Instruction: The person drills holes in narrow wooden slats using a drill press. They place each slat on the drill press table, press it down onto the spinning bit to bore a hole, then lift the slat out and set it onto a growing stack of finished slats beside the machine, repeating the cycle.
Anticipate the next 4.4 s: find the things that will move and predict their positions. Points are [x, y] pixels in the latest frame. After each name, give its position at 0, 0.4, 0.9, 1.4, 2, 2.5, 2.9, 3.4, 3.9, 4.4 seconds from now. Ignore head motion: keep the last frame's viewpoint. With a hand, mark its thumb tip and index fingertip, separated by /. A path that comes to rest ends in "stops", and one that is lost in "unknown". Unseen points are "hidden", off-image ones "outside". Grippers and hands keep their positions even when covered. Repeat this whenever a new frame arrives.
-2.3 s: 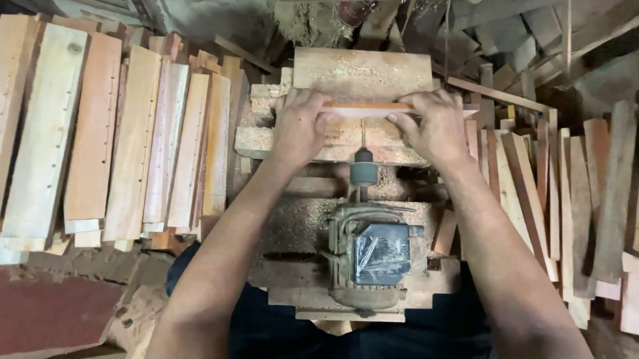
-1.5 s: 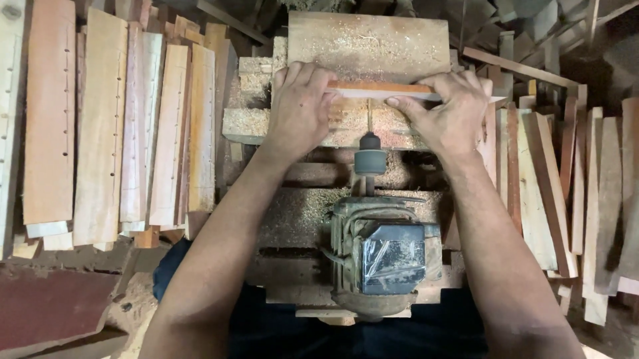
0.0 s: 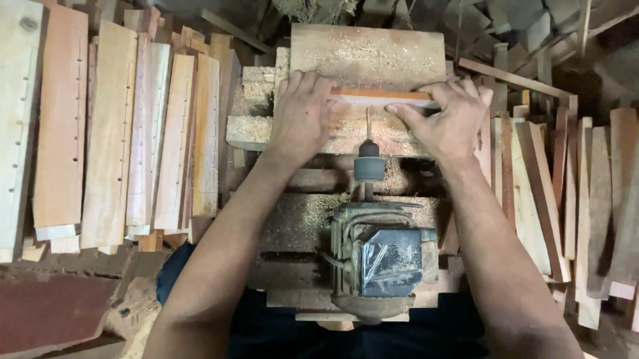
pink wooden slat with orange edge: [389, 99] [389, 102] [385, 102] [385, 99] [384, 101] [373, 98] [369, 101] [350, 95] stops
left hand: [329, 107]/[333, 92] [330, 107]/[330, 95] [338, 103]/[330, 98] [329, 107]/[335, 89] [330, 108]/[332, 95] [339, 96]/[334, 89] [348, 101]/[331, 96] [326, 110]/[336, 86] [347, 100]/[334, 99] [345, 103]/[335, 99]

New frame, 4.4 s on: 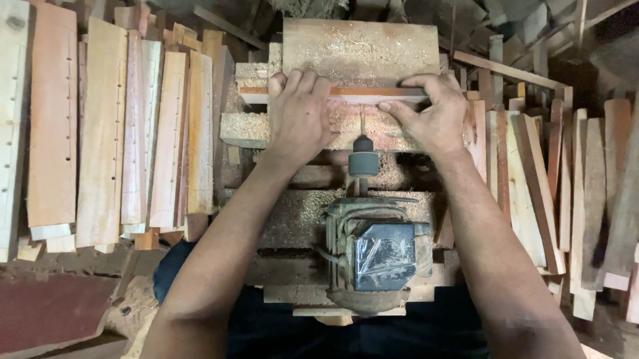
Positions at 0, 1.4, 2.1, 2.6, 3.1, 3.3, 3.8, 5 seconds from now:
pink wooden slat with orange edge: [341, 95] [323, 100] [332, 84] [206, 140] outside outside outside hidden
left hand: [339, 98]/[328, 95] [326, 105]/[330, 98] [293, 110]/[280, 75] [206, 200]/[178, 163] outside outside outside [498, 222]/[488, 200]
right hand: [380, 106]/[402, 82] [386, 106]/[395, 96] [401, 75]/[413, 85] [268, 91]/[292, 112] outside outside outside [499, 190]/[505, 187]

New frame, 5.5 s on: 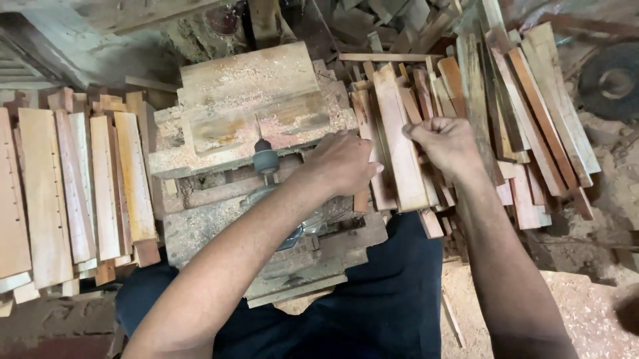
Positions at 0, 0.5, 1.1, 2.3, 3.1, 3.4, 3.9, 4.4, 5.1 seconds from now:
tan wooden slat with orange edge: [418, 149] [418, 149] [431, 134] [263, 98] [267, 103] [266, 104] [267, 105] [269, 108] [261, 102]
pale pink slat with brown edge: [400, 138] [388, 144] [382, 136] stops
left hand: [376, 174]/[366, 163] [384, 175]/[368, 164] [383, 171]/[371, 158] [226, 119]/[229, 108] [232, 121]/[227, 109] [231, 122]/[226, 110] [226, 126]/[225, 116] [231, 127]/[225, 113] [233, 119]/[223, 109]
right hand: [416, 134]/[418, 139] [398, 137]/[402, 147] [433, 135]/[439, 137] [280, 96]/[286, 86] [274, 107]/[297, 92] [273, 106]/[296, 95] [273, 114]/[302, 97] [276, 111]/[303, 101] [264, 112]/[286, 95]

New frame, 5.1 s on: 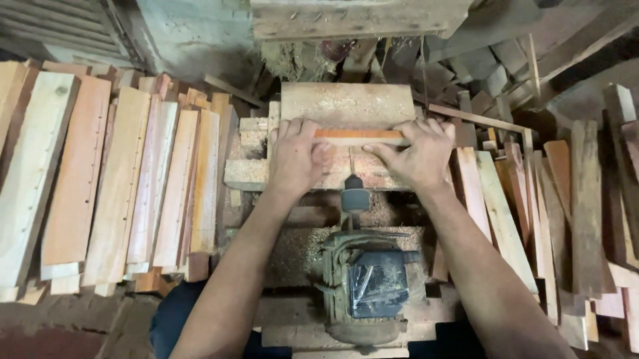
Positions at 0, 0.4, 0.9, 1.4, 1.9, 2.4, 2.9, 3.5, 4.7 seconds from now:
tan wooden slat with orange edge: [365, 138] [364, 138] [363, 141] [354, 133] [362, 137] [362, 140] [354, 138] [355, 138] [336, 139]
left hand: [325, 147]/[318, 135] [325, 148]/[319, 133] [322, 151]/[316, 139] [306, 147]/[304, 134] [319, 146]/[313, 138] [320, 154]/[312, 142] [324, 151]/[319, 137] [325, 151]/[318, 135] [328, 151]/[325, 140]

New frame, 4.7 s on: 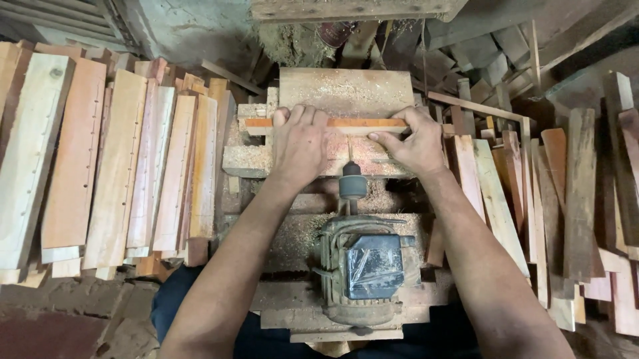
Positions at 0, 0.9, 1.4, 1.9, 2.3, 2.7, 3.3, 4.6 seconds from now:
tan wooden slat with orange edge: [332, 126] [319, 123] [317, 126] [314, 134] [316, 117] [281, 142] [161, 153] [173, 168]
pale pink slat with brown edge: [470, 187] [470, 187] [470, 187] [470, 187] [470, 187] [470, 187] [470, 187] [478, 210]
left hand: [324, 138]/[322, 127] [327, 135]/[324, 123] [327, 138]/[322, 128] [326, 147]/[323, 137] [294, 143]/[278, 108] [252, 193]/[230, 168] [169, 211]/[134, 203] [470, 234]/[460, 212]
right hand: [370, 133]/[388, 119] [373, 133]/[384, 123] [367, 136]/[380, 125] [371, 144]/[384, 135] [385, 112]/[385, 117] [322, 108]/[331, 121] [158, 146]/[178, 148] [481, 213]/[491, 204]

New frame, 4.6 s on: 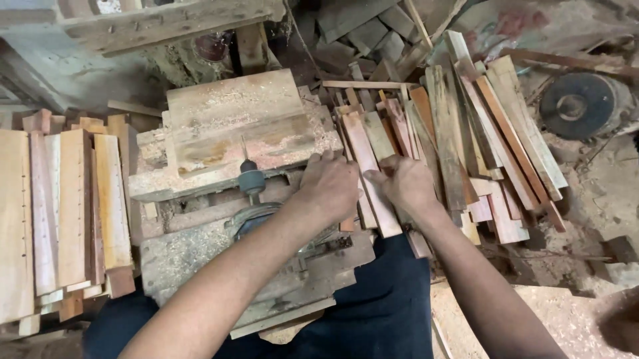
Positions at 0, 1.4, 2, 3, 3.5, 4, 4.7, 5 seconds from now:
pale pink slat with brown edge: [371, 174] [269, 123] [270, 122] [273, 126] [274, 130] [262, 126] [259, 129] [256, 124]
left hand: [359, 195]/[350, 179] [211, 141]/[211, 127] [221, 141]/[221, 128] [223, 145]/[220, 133] [221, 150]/[223, 137] [224, 142]/[212, 134] [224, 145]/[212, 135] [222, 141]/[214, 129]
right hand: [370, 175]/[380, 166] [267, 130]/[272, 116] [255, 134]/[274, 114] [259, 137]/[284, 122] [262, 138]/[282, 125] [249, 138]/[269, 121] [249, 139]/[269, 122] [254, 133]/[275, 112]

